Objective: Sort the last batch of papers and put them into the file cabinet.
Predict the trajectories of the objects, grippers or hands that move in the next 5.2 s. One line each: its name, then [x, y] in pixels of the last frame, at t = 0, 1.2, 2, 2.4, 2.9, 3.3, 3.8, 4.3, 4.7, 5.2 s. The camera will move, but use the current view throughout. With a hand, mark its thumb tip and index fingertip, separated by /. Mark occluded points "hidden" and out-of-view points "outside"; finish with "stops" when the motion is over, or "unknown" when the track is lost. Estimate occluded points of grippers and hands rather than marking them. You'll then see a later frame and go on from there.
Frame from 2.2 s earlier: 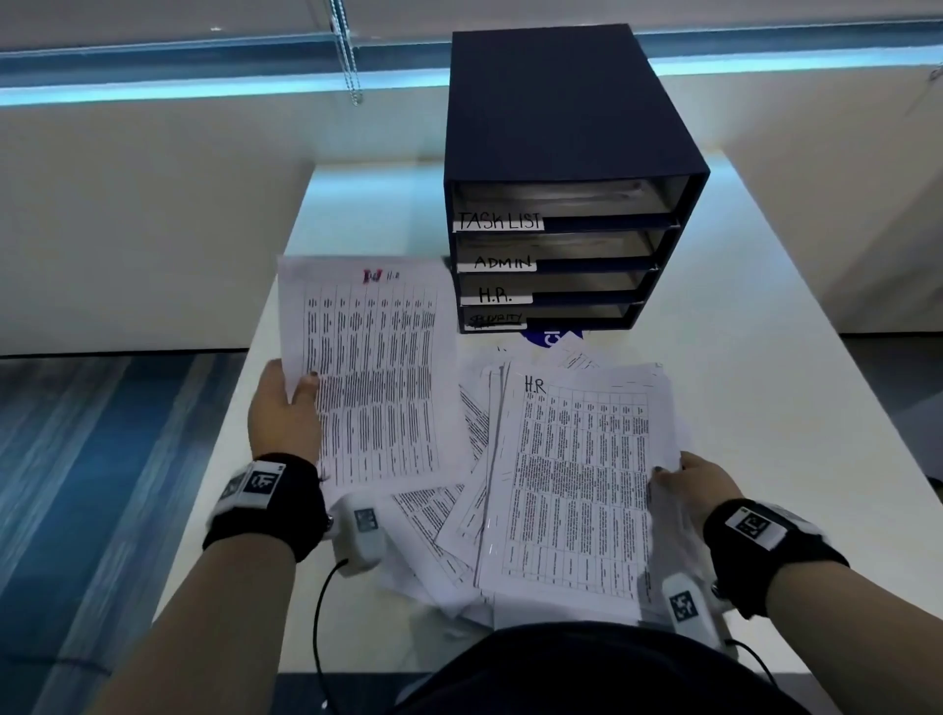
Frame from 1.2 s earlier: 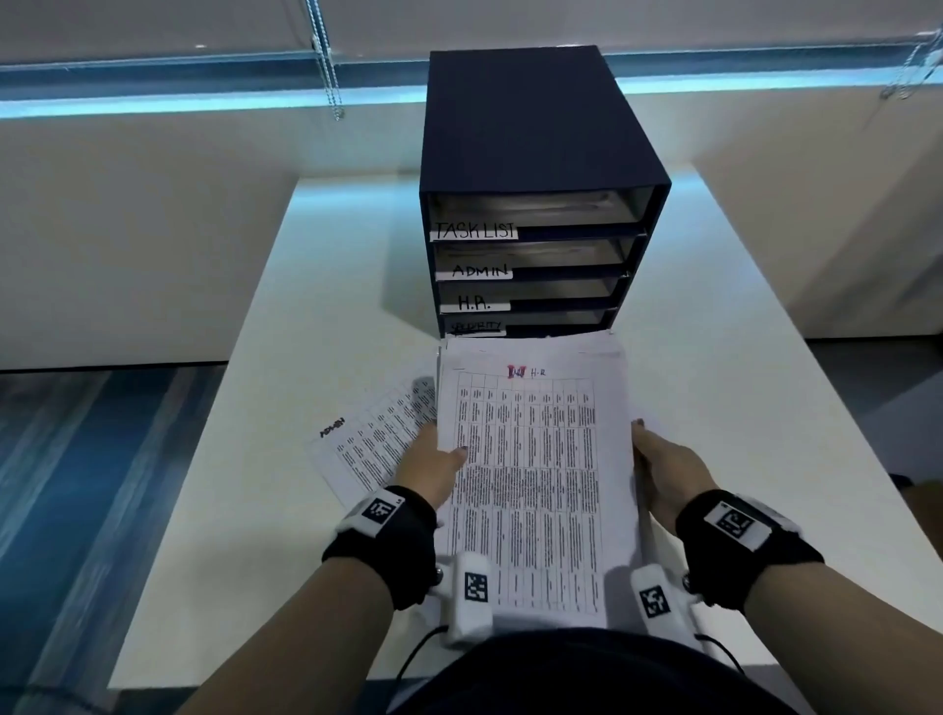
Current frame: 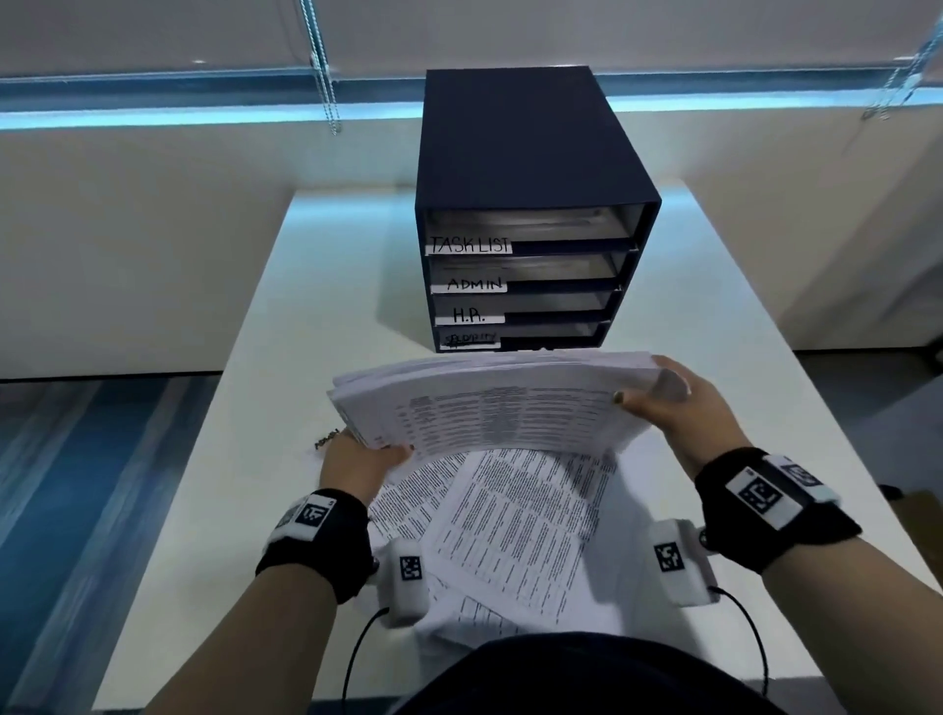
H.R. papers with red mark: [501, 405] [522, 442] [533, 370] [526, 353] [520, 316] hidden hidden hidden hidden hidden
Security sheet with blue heading: [523, 531] [523, 531] [523, 531] [523, 531] [523, 531] [523, 531] [523, 531] [547, 516] [526, 500] [544, 510]
left hand: [409, 447]/[395, 432] [408, 381]/[395, 364] [471, 419]/[476, 410] [463, 381]/[465, 378] [471, 318]/[462, 318] unknown
right hand: [616, 396]/[624, 367] [609, 421]/[610, 417] [598, 367]/[604, 390] [590, 402]/[583, 394] [587, 319]/[584, 311] [567, 308]/[571, 296] [596, 379]/[587, 372] [630, 457]/[634, 448] [592, 470]/[611, 473] [617, 493]/[624, 500]

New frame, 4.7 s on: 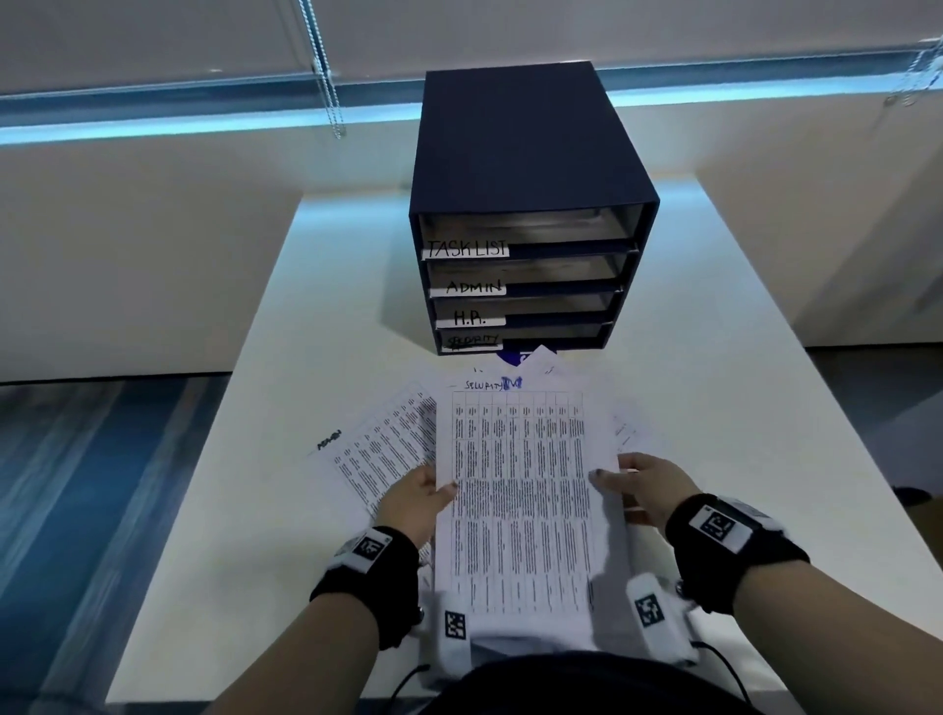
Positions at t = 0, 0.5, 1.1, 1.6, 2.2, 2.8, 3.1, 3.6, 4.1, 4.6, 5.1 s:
Security sheet with blue heading: [528, 504] [546, 514] [557, 512] [580, 530] [580, 525] [566, 524] [570, 527] [580, 531] [571, 537] [572, 539] [579, 539]
sheet with bold ADMIN heading: [386, 450] [386, 450] [425, 516] [482, 553] [488, 549] hidden hidden hidden hidden [471, 532] [472, 533]
Security sheet with red scribble: hidden hidden hidden [451, 437] [451, 437] [440, 447] [459, 460] [469, 476] [469, 476] [439, 520] [441, 510]
sheet with small HR heading: [548, 366] [548, 366] [548, 366] [548, 366] [500, 418] [489, 414] hidden hidden hidden hidden hidden
left hand: [455, 481]/[453, 475] [357, 486]/[314, 489] [388, 476]/[396, 457] [434, 473]/[435, 448] [451, 516]/[442, 485] [437, 493]/[434, 489] [453, 501]/[454, 503] [500, 524]/[516, 509] [470, 506]/[433, 462] [425, 493]/[412, 484] [433, 473]/[421, 478]
right hand: [589, 476]/[609, 479] [616, 498]/[624, 506] [627, 507]/[623, 496] [637, 493]/[663, 506] [648, 490]/[663, 512] [632, 496]/[643, 509] [645, 502]/[645, 503] [656, 516]/[669, 519] [643, 528]/[647, 508] [646, 508]/[640, 493] [662, 512]/[658, 508]

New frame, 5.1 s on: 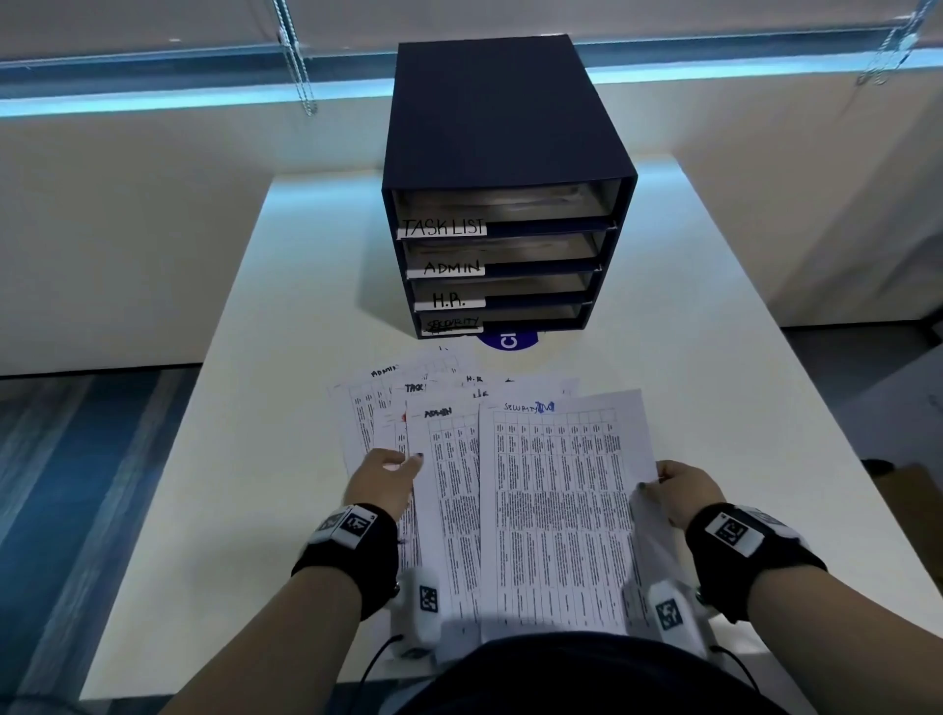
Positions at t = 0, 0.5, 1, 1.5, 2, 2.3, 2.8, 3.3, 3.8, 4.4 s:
Security sheet with blue heading: [563, 516] [570, 520] [568, 517] [564, 520] [563, 514] [564, 511] [570, 506] [577, 495] [551, 496] [562, 506]
sheet with bold ADMIN heading: [454, 509] [476, 521] [471, 519] [471, 520] [473, 500] [473, 507] [475, 508] [496, 431] [468, 395] [431, 346]
H.R. sheet with black scribble: [494, 383] [494, 383] [494, 383] [494, 383] [436, 373] [410, 329] [338, 286] [354, 436] [389, 460] [388, 475]
Security sheet with red scribble: [419, 482] [417, 456] [417, 456] [418, 466] [443, 472] [427, 483] [413, 521] [424, 593] hidden hidden
left hand: [417, 453]/[405, 459] [477, 480]/[479, 479] [375, 464]/[396, 437] [398, 419]/[418, 438] [413, 430]/[421, 441] [357, 369]/[367, 376] [247, 282]/[262, 278] [290, 408]/[302, 408] [392, 430]/[398, 433] [369, 431]/[369, 415]
right hand: [643, 486]/[639, 482] [614, 476]/[645, 479] [606, 480]/[623, 469] [622, 481]/[624, 467] [624, 482]/[625, 467] [631, 479]/[632, 463] [629, 477]/[629, 464] [631, 477]/[633, 463] [608, 470]/[604, 457] [624, 467]/[620, 455]

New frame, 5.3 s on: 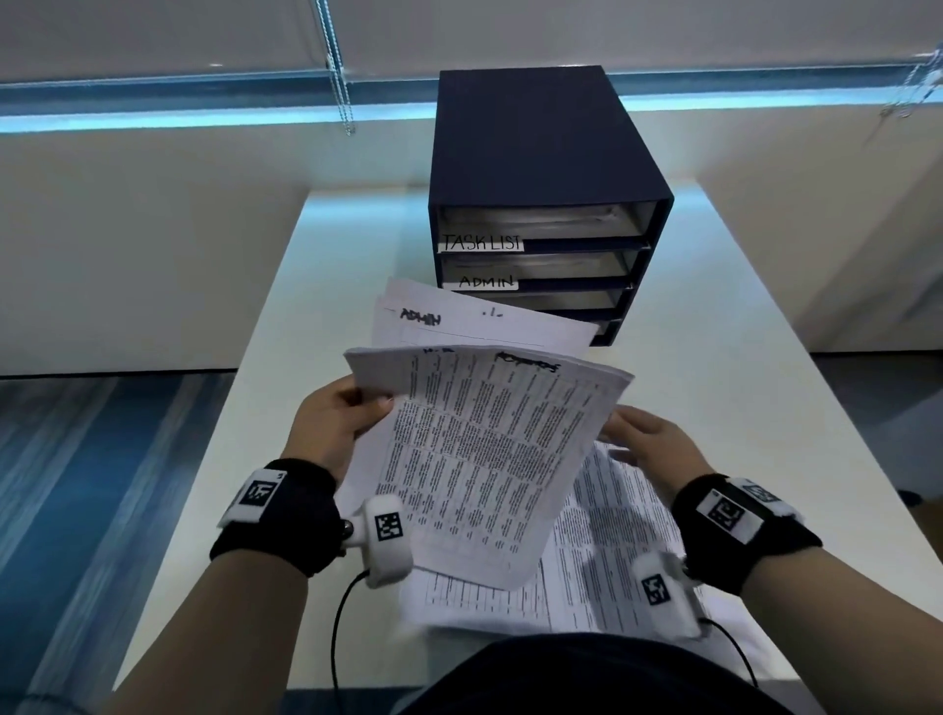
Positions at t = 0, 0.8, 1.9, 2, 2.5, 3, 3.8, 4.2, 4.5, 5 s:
sheet with bold ADMIN heading: [479, 324] [498, 354] [559, 535] [559, 535] [559, 535] [559, 535] [559, 535] [559, 535] [559, 535] [556, 513]
H.R. sheet with black scribble: [479, 457] [481, 474] [486, 368] [490, 386] [548, 395] [533, 348] hidden hidden hidden hidden
left hand: [386, 410]/[393, 387] [399, 432]/[405, 415] [398, 330]/[398, 318] [409, 342]/[408, 333] [476, 415]/[480, 408] [461, 372]/[470, 367] [486, 324]/[490, 311] [485, 399]/[494, 394] [496, 452]/[495, 443] [494, 488]/[494, 489]
right hand: [597, 416]/[586, 409] [585, 439]/[594, 440] [580, 389]/[563, 404] [563, 422]/[560, 414] [606, 405]/[605, 406] [592, 374]/[602, 374] [587, 314]/[587, 300] [625, 382]/[616, 378] [660, 448]/[672, 447] [635, 501]/[659, 503]

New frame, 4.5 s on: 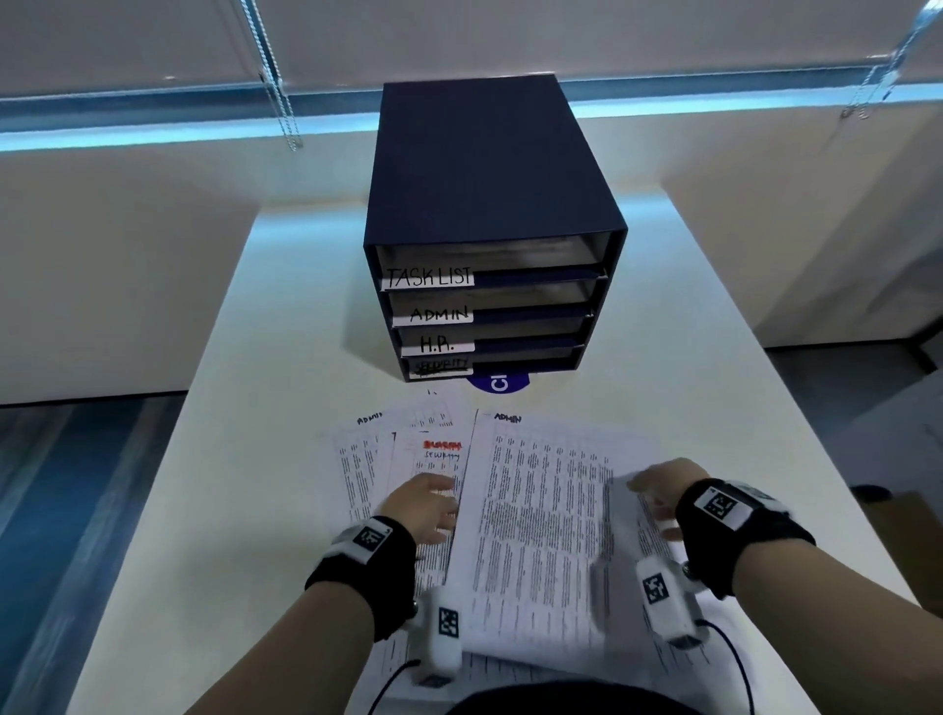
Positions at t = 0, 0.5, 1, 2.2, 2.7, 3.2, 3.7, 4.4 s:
sheet with bold ADMIN heading: [539, 538] [527, 546] [487, 577] [556, 512] hidden hidden hidden hidden
sheet with small Admin heading: [361, 469] [361, 469] [361, 469] [387, 397] [500, 512] [547, 527] [554, 532] [563, 526]
Security sheet with red scribble: [438, 469] [438, 469] [438, 469] [438, 469] [438, 469] [438, 469] [454, 496] [462, 563]
left hand: [454, 502]/[454, 490] [451, 544]/[452, 544] [346, 512]/[318, 508] [265, 391]/[256, 379] [399, 488]/[396, 471] [414, 514]/[405, 491] [441, 521]/[447, 507] [387, 501]/[365, 494]
right hand: [626, 488]/[638, 487] [602, 547]/[625, 554] [556, 575]/[585, 574] [606, 526]/[605, 521] [599, 524]/[593, 525] [625, 539]/[625, 528] [626, 534]/[633, 537] [639, 529]/[639, 534]

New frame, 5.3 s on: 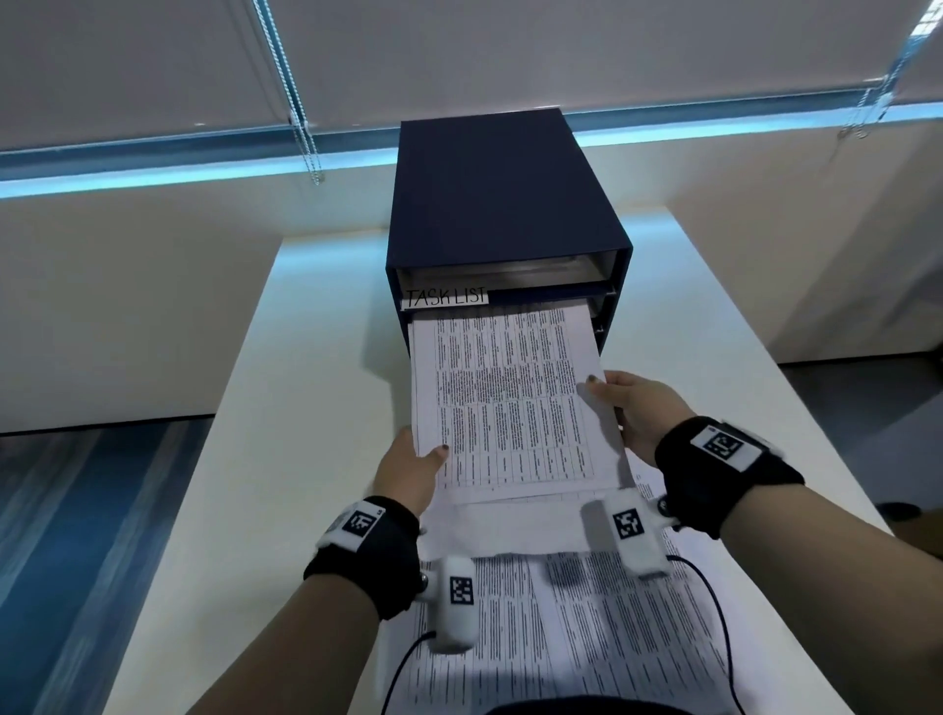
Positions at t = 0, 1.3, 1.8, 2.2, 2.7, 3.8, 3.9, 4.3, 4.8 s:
Security sheet with blue heading: [634, 612] [634, 612] [634, 612] [634, 612] [607, 561] [533, 570] [536, 569] [514, 527] [517, 502]
sheet with small Admin heading: [508, 398] [514, 311] hidden hidden hidden hidden hidden hidden hidden
left hand: [442, 442]/[429, 425] [458, 318]/[440, 319] [452, 334]/[449, 318] [417, 453]/[414, 447] [424, 533]/[400, 515] [461, 539]/[440, 515] [464, 537]/[452, 517] [432, 493]/[425, 462] [454, 462]/[444, 447]
right hand: [587, 385]/[581, 386] [568, 317]/[572, 309] [556, 317]/[556, 305] [621, 426]/[615, 421] [654, 511]/[700, 507] [599, 541]/[611, 534] [600, 538]/[613, 534] [579, 506]/[611, 528] [599, 527]/[609, 517]

